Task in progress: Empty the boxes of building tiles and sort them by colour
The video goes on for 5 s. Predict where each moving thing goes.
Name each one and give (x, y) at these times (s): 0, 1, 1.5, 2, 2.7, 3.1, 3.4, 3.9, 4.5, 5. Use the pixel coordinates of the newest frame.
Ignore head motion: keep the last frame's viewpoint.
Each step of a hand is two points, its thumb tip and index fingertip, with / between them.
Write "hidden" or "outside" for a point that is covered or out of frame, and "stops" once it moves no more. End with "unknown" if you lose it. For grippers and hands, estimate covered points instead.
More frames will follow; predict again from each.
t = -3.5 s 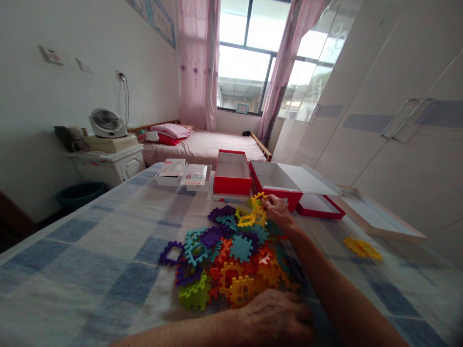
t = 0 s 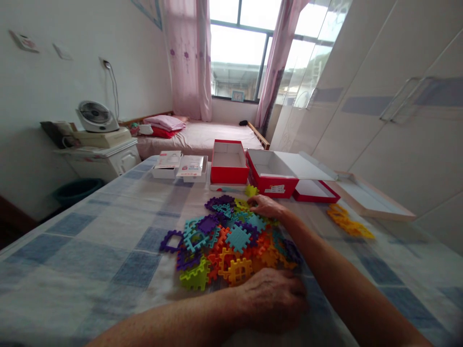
yellow cut-out tile: (244, 205) (272, 220) (276, 281) (268, 274) (270, 272) (268, 269) (272, 269) (310, 249) (331, 216) (331, 216)
yellow window tile: (268, 257) (268, 257) (268, 257) (266, 276) (270, 275) (267, 271) (272, 272) (318, 259) (333, 220) (333, 220)
purple square frame tile: (291, 251) (291, 251) (291, 251) (291, 251) (291, 251) (291, 251) (291, 251) (291, 251) (291, 251) (314, 254)
left hand: (299, 315)/(291, 313) (227, 207)/(233, 206) (196, 200)/(201, 199) (199, 202)/(201, 203) stops
right hand: (250, 210)/(247, 206) (276, 221)/(274, 220) (279, 280)/(278, 279) (264, 279)/(271, 245) (266, 286)/(268, 248) (265, 284)/(266, 254) (270, 282)/(268, 251) (309, 267)/(311, 246) (316, 238)/(315, 224) (305, 257)/(303, 235)

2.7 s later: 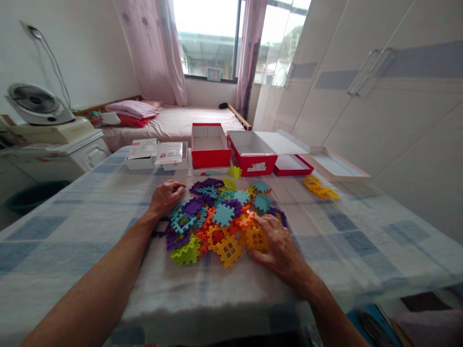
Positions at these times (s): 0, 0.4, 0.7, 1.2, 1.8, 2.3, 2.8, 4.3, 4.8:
yellow cut-out tile: (255, 236) (253, 234) (256, 233) (287, 211) (305, 183) (305, 183) (305, 183) hidden hidden
yellow window tile: (255, 240) (253, 236) (256, 236) (294, 218) (306, 186) (306, 186) (306, 186) hidden hidden
purple square frame tile: (281, 218) (281, 218) (281, 218) (281, 218) (281, 218) (290, 215) hidden (291, 217) (291, 217)
yellow frame tile: hidden hidden hidden hidden (272, 215) (272, 215) (273, 212) (304, 190) hidden
right hand: (252, 249)/(252, 218) (251, 247)/(251, 223) (255, 245)/(252, 220) (287, 227)/(288, 210) (293, 204)/(292, 193) (284, 221)/(283, 204) (279, 220)/(277, 206) (249, 220)/(253, 216) (255, 219)/(252, 216)

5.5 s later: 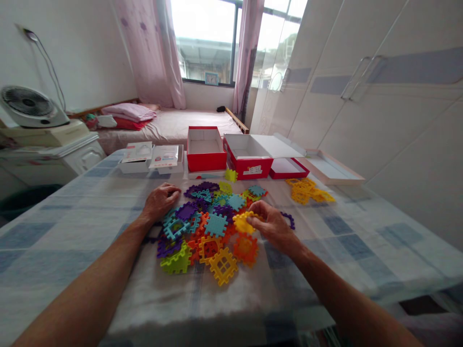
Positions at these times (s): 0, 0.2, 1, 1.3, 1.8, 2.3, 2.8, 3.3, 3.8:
yellow toothed tile: (245, 223) (260, 210) (299, 193) hidden hidden hidden hidden hidden hidden
orange frame tile: (245, 248) (245, 248) (243, 247) (248, 227) (259, 211) stops
solid yellow tile: (248, 255) (248, 255) hidden hidden (247, 238) (243, 254) (224, 272) (214, 267) (227, 262)
yellow arch frame tile: (210, 249) (210, 249) (210, 249) (210, 249) (210, 249) (210, 249) (210, 249) (208, 254) (224, 258)
right hand: (249, 218)/(250, 215) (265, 204)/(267, 202) (245, 263)/(237, 240) (252, 240)/(244, 224) (250, 244)/(249, 228) (245, 249)/(244, 253) (231, 273)/(219, 252) (221, 263)/(207, 243) (240, 254)/(233, 246)

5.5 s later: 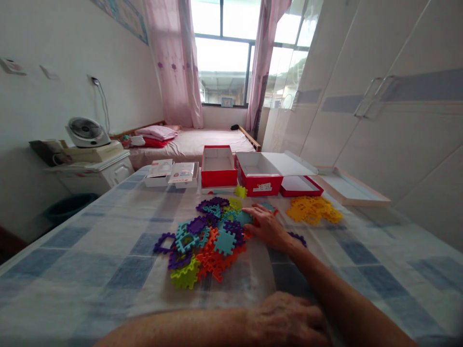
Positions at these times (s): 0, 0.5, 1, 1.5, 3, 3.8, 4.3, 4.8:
orange frame tile: (265, 230) (265, 230) (265, 230) (265, 230) (265, 230) (265, 230) (261, 243) (258, 237)
bunch of teal tiles: (265, 205) (265, 205) (265, 212) (267, 208) (290, 220) (277, 229) (287, 234) (284, 237)
left hand: outside outside/(317, 346) outside/(321, 345) outside/(317, 343) outside/(314, 343) (305, 314)/(306, 294) (303, 309)/(298, 278) (300, 303)/(285, 254)
right hand: (248, 226)/(243, 211) (253, 233)/(248, 220) (270, 207)/(269, 209) (264, 213)/(270, 200) (287, 215)/(284, 213) (275, 228)/(270, 220) (286, 231)/(282, 225) (283, 235)/(280, 228)

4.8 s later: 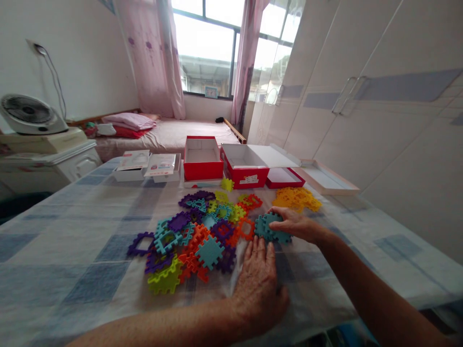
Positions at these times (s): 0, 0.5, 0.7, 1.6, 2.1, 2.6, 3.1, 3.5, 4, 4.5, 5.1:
bunch of teal tiles: (271, 227) (273, 221) (313, 209) (344, 214) stops
solid teal tile: (209, 252) (209, 252) (209, 252) (209, 252) (209, 252) (210, 252) (212, 252) (232, 248) (226, 209) (227, 208) (218, 221)
teal cut-out tile: hidden hidden hidden hidden (223, 211) (223, 211) (223, 211) (223, 211) (221, 214) (223, 211) (212, 221)
left hand: (286, 290)/(272, 245) (276, 286)/(272, 240) (274, 285)/(276, 244) (280, 293)/(284, 255) (288, 294)/(293, 278) (249, 256)/(258, 241) (150, 201)/(155, 198) (154, 202)/(158, 201) stops
right hand: (270, 226)/(266, 220) (278, 220)/(274, 213) (314, 206)/(314, 201) (310, 204)/(312, 197) (247, 210)/(241, 205) (236, 218)/(234, 206) (208, 274)/(199, 244) (226, 261)/(225, 243) (220, 210)/(222, 206) (221, 202)/(220, 202) (210, 220)/(214, 215)

